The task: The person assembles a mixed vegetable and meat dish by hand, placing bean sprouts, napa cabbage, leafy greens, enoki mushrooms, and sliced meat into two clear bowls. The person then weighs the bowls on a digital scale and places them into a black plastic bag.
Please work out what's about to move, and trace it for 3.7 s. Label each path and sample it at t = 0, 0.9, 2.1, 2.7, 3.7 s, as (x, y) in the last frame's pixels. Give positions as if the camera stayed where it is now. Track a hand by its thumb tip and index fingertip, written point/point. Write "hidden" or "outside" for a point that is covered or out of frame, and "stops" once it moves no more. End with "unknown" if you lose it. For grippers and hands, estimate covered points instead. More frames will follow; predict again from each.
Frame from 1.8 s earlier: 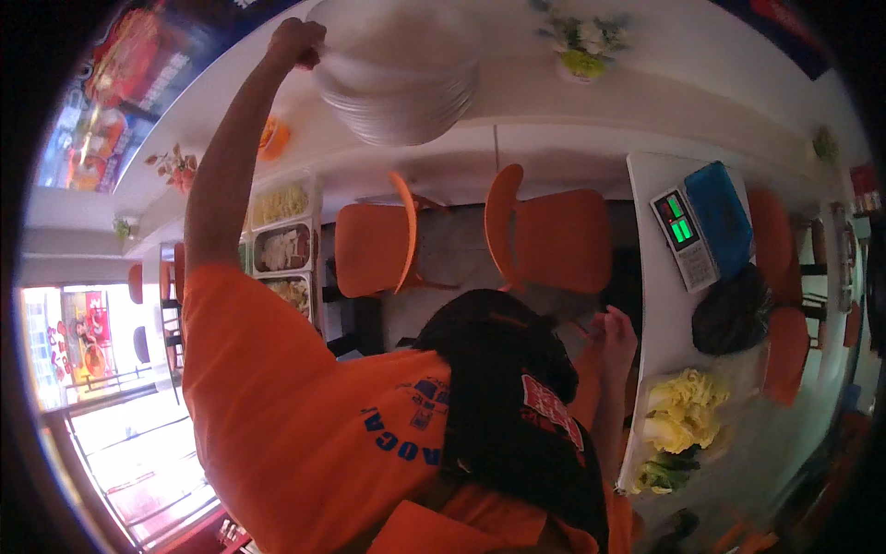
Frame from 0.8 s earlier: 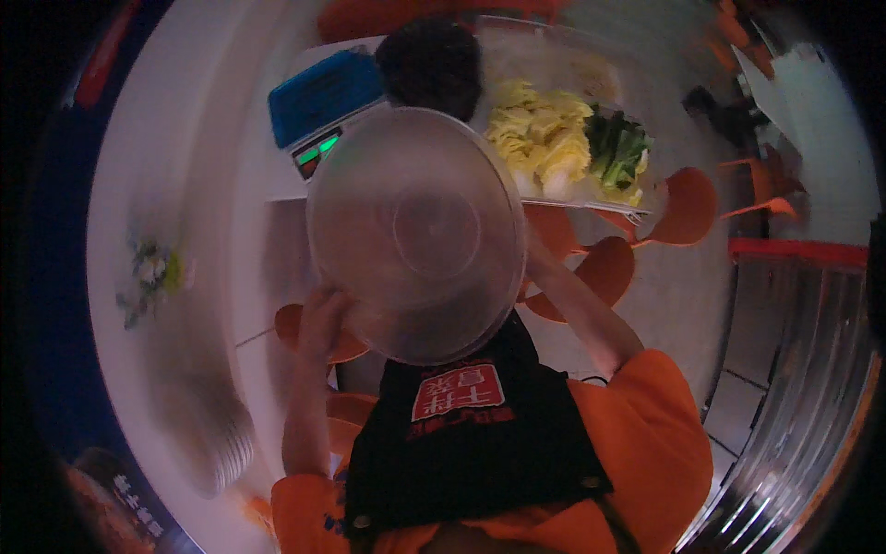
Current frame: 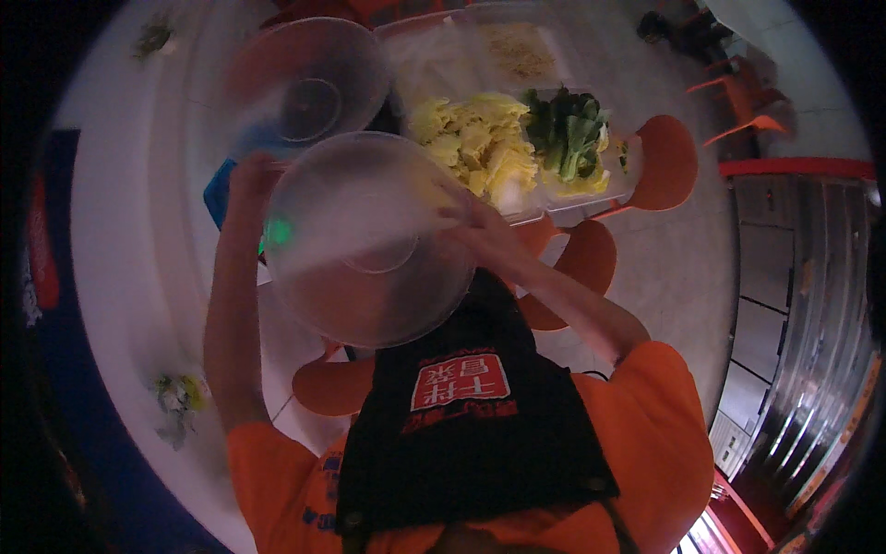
clear plastic bowl: (307, 94) (364, 73) (421, 62) (434, 56) (394, 59)
clear plastic bowl: (370, 238) (387, 210) (423, 192) (432, 179) (422, 174)
handful of bean sprouts: hidden (524, 64) (545, 66) (429, 67) (393, 67)
left hand: (268, 162)/(274, 162) (317, 110)/(323, 116) (373, 93)/(369, 94) (387, 86)/(382, 87) (355, 95)/(348, 94)
right hand: (449, 232)/(445, 183) (520, 63)/(531, 41) (543, 47)/(549, 44) (480, 25)/(482, 16) (491, 34)/(486, 25)

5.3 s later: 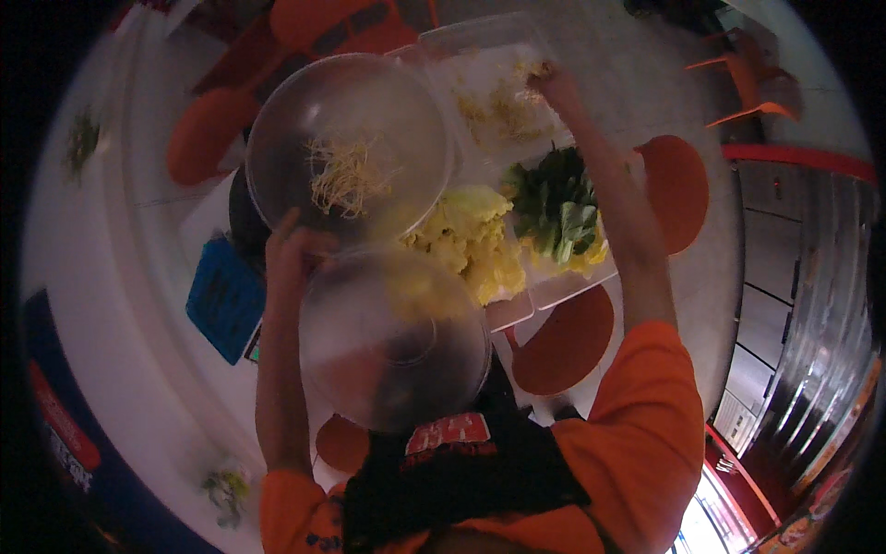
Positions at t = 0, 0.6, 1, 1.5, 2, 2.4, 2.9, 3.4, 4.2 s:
clear plastic bowl: (350, 155) (362, 184) (307, 143) (321, 135) (315, 144) (322, 154) (400, 158) (419, 139) (363, 141)
clear plastic bowl: (396, 337) (401, 330) (364, 344) (367, 343) (368, 346) (377, 356) (410, 363) (413, 352) (391, 349)
handful of bean sprouts: (346, 175) (357, 186) (314, 154) (321, 149) (321, 159) (328, 172) (399, 177) (415, 166) (367, 168)
handful of bean sprouts: (523, 94) (404, 358) (379, 356) (381, 352) (383, 355) (390, 365) (418, 376) (417, 366) (402, 359)
handful of napa cabbage leaves: hidden hidden (593, 238) (593, 238) (602, 224) (591, 214) (620, 228) (436, 161) (382, 163)
left hand: (304, 228)/(301, 210) (317, 214)/(314, 212) (269, 248)/(266, 228) (259, 231)/(264, 212) (253, 240)/(261, 221) (262, 241)/(272, 230) (339, 245)/(342, 215) (341, 216)/(339, 183) (300, 228)/(300, 202)
right hand: (526, 80)/(535, 67) (420, 370)/(398, 339) (590, 274)/(594, 261) (521, 220)/(545, 217) (581, 251)/(588, 243) (567, 242)/(572, 237) (627, 233)/(637, 215) (588, 245)/(602, 222) (576, 239)/(591, 225)

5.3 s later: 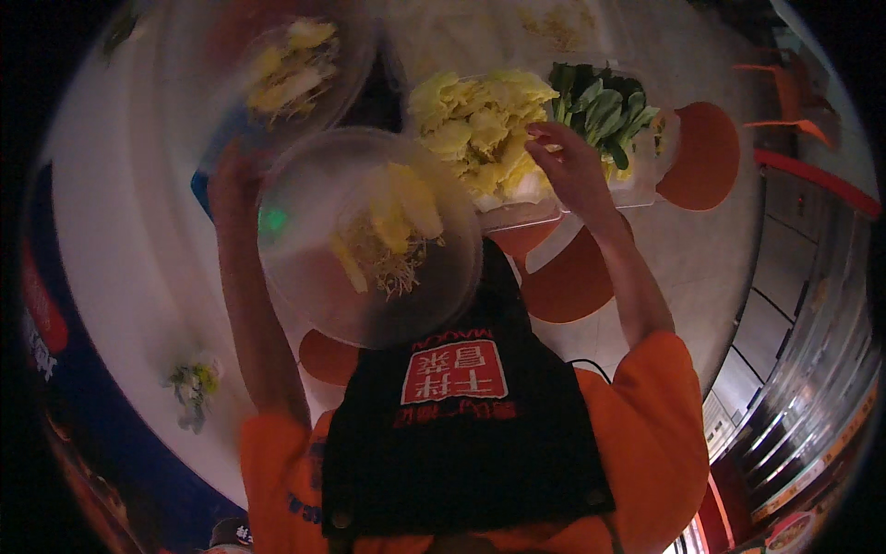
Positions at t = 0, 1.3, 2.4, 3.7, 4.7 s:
clear plastic bowl: (280, 62) (276, 73) (280, 62) (311, 20) (280, 56)
clear plastic bowl: (371, 238) (344, 222) (347, 217) (351, 195) (341, 211)
handful of bean sprouts: (291, 83) (288, 82) (293, 72) (310, 46) (288, 65)
handful of bean sprouts: (385, 252) (347, 238) (349, 235) (351, 224) (348, 233)
handful of napa cabbage leaves: (291, 66) (277, 75) (283, 65) (306, 37) (288, 53)
handful of napa cabbage leaves: (396, 215) (361, 206) (364, 202) (371, 180) (362, 194)
wide white noodle strips: hidden (486, 45) (496, 22) hidden (271, 55)
left hand: (252, 154)/(250, 144) (244, 144)/(246, 134) (249, 135)/(253, 124) (279, 83)/(287, 82) (255, 133)/(258, 123)
right hand: (528, 142)/(529, 126) (486, 43)/(493, 44) (484, 7)/(489, 10) unknown

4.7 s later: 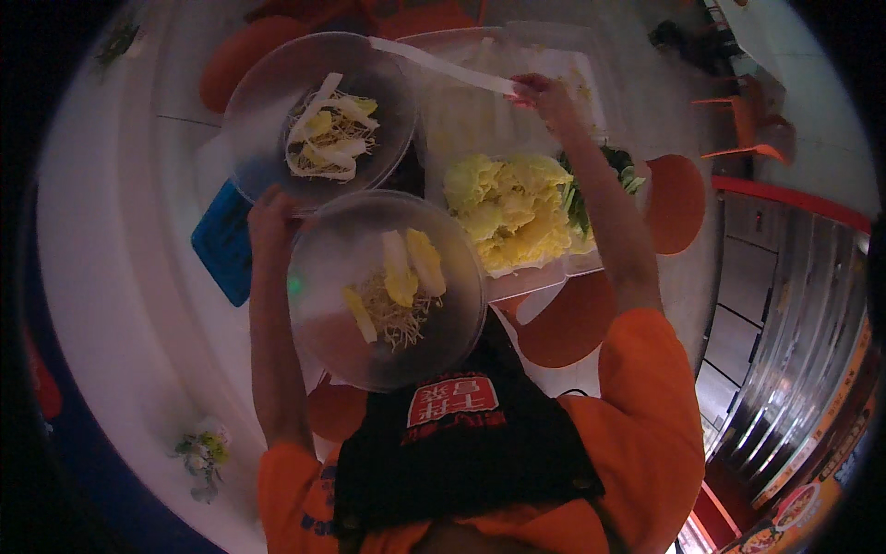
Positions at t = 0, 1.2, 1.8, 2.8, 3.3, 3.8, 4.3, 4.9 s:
clear plastic bowl: (321, 125) (315, 120) (366, 130) (440, 108) (595, 167) (686, 288) (700, 360) (714, 402)
clear plastic bowl: (388, 289) (383, 290) (398, 284) (460, 313) (495, 337) (549, 357) (527, 376) (524, 350)
handful of bean sprouts: (330, 136) (326, 133) (364, 134) (436, 129) (581, 193) (669, 294) (679, 361) (696, 403)
handful of bean sprouts: (396, 310) (392, 312) (403, 313) (446, 328) (470, 346) (514, 338) (493, 345) (493, 348)
handful of napa cabbage leaves: (336, 126) (329, 125) (373, 132) (455, 115) (599, 185) (680, 302) (687, 374) (701, 416)
handful of napa cabbage leaves: (404, 273) (399, 271) (416, 274) (465, 278) (506, 316) (551, 344) (531, 368) (533, 382)
wide white noodle strips: (312, 122) (305, 123) (369, 151) (433, 99) (584, 165) (691, 285) (701, 352) (722, 398)
wide white noodle strips: (450, 69) (506, 103) (442, 280) (443, 293) (484, 317) (536, 330) (524, 343) (529, 353)
left hand: (295, 206)/(296, 194) (284, 194)/(283, 182) (334, 173)/(325, 170) (373, 164)/(370, 170) (507, 172)/(504, 179) (640, 251)/(639, 251) (677, 306)/(675, 305) (717, 332)/(702, 332)
right hand: (519, 84)/(515, 79) (507, 89)/(510, 89) (458, 297)/(461, 280) (526, 341)/(530, 294) (530, 386)/(524, 372) (536, 417)/(545, 403) (495, 451)/(503, 440) (499, 464)/(505, 463)

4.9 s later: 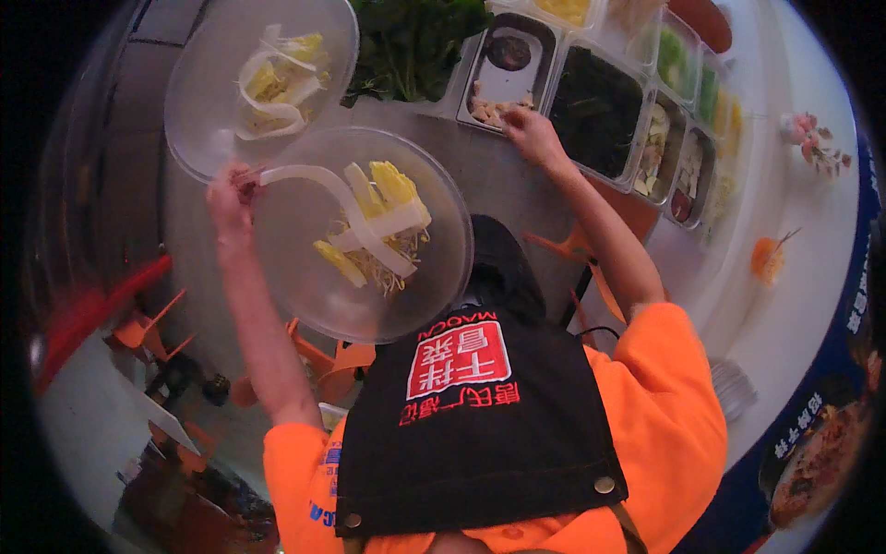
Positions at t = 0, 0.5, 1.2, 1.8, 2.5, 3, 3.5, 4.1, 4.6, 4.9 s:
clear plastic bowl: (263, 80) (280, 74) (265, 66) (271, 72) (251, 76) (248, 79) (247, 86) stops
clear plastic bowl: (364, 233) (367, 233) (359, 252) (361, 249) (351, 259) (347, 265) (349, 269) (347, 272) stops
handful of bean sprouts: (280, 87) (295, 79) (281, 72) (286, 77) (271, 81) (263, 88) (264, 90) (264, 90) (261, 95) (260, 97)
handful of bean sprouts: (378, 252) (379, 255) (368, 273) (380, 274) (362, 285) (362, 289) (363, 292) stops
handful of napa cabbage leaves: (282, 69) (299, 61) (288, 47) (290, 57) (274, 62) (269, 65) (270, 70) (270, 68) (267, 74) (267, 76)
handful of napa cabbage leaves: (383, 199) (388, 202) (383, 211) (384, 206) (372, 216) (368, 221) (369, 223) stops
wide white noodle strips: (253, 83) (265, 81) (248, 69) (252, 89) (237, 83) (231, 88) (230, 93) stops
wide white noodle strips: (364, 227) (365, 232) (356, 245) (361, 247) (350, 254) (344, 260) (345, 262) (344, 265) stops
pale meat pieces: (501, 115) (493, 145) (470, 104) (306, 77) (288, 79) (282, 83) (280, 89) stops
pale meat pieces: hidden (506, 137) (506, 137) (480, 166) (356, 309) (354, 301) (353, 300) (350, 301) stops
stack of dark round meat slices: (508, 53) (508, 53) (508, 53) (508, 53) (508, 53) (476, 111) (470, 116) (469, 127) (466, 132) (470, 138)
left hand: (232, 160)/(243, 167) (237, 144)/(249, 156) (216, 140)/(228, 146) (227, 146)/(236, 151) (209, 155)/(217, 164) (200, 160)/(210, 173) (202, 161)/(212, 175) (199, 160)/(211, 171) (197, 165)/(210, 172) (203, 172)/(211, 168)
right hand: (500, 131)/(502, 120) (482, 149)/(486, 138) (472, 116)/(473, 113) (487, 167)/(489, 163) (507, 108)/(510, 103) (477, 127)/(484, 110) (487, 128)/(486, 117) (475, 147)/(479, 131) (473, 137)/(479, 118) (476, 150)/(477, 138)

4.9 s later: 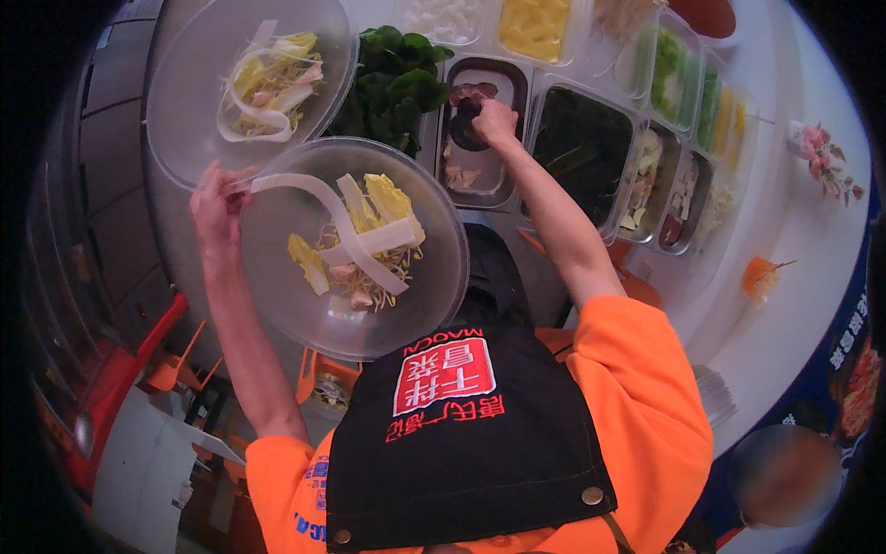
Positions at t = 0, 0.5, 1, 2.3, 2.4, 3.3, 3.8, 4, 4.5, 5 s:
clear plastic bowl: (252, 83) (254, 84) (254, 85) (270, 72) (269, 72) (255, 95) (262, 112) (251, 105) (244, 91) (258, 77)
handful of bean sprouts: (269, 89) (270, 89) (271, 91) (282, 78) (281, 81) (272, 93) (271, 110) (270, 105) (264, 95) (277, 80)
handful of napa cabbage leaves: (273, 68) (274, 69) (274, 71) (282, 61) (274, 64) (271, 73) (284, 95) (272, 87) (266, 73) (278, 59)
wide white noodle strips: (235, 94) (237, 95) (238, 101) (252, 90) (251, 89) (238, 128) (253, 135) (233, 137) (228, 124) (240, 115)
pale meat pieces: (288, 84) (289, 85) (292, 85) (300, 72) (297, 76) (301, 85) (298, 84) (297, 84) (295, 84) (309, 73)
pale meat pieces: (356, 289) (355, 291) (351, 292) (336, 292) (334, 291) (340, 295) (334, 296) (336, 297) (339, 293) (326, 296)
red marbled meat slice: (478, 93) (479, 94) (481, 96) (300, 30) (272, 42) (249, 107) (252, 114) (243, 112) (244, 109) (251, 94)
red marbled meat slice: (461, 94) (461, 94) (461, 94) (461, 94) (461, 94) (476, 78) (327, 233) stops
stack of dark round meat slices: (469, 127) (466, 144) (466, 144) (466, 144) (466, 144) (466, 144) (466, 144) (466, 144) (479, 143) (466, 144)
dark round meat slice: hidden hidden hidden hidden hidden hidden hidden hidden (487, 133) (496, 89)
left hand: (222, 168)/(228, 158) (221, 169)/(228, 158) (226, 170)/(222, 157) (231, 151)/(224, 137) (232, 151)/(224, 137) (231, 164)/(238, 169) (231, 156)/(237, 163) (222, 165)/(230, 172) (219, 170)/(223, 173) (229, 153)/(231, 157)
right hand: (478, 123)/(481, 110) (489, 94)/(492, 86) (486, 93)/(490, 87) (345, 2)/(347, 2) outside (477, 85)/(485, 77) (457, 109)/(454, 86) (491, 131)/(498, 118) (489, 144)/(493, 130) (495, 86)/(497, 81)

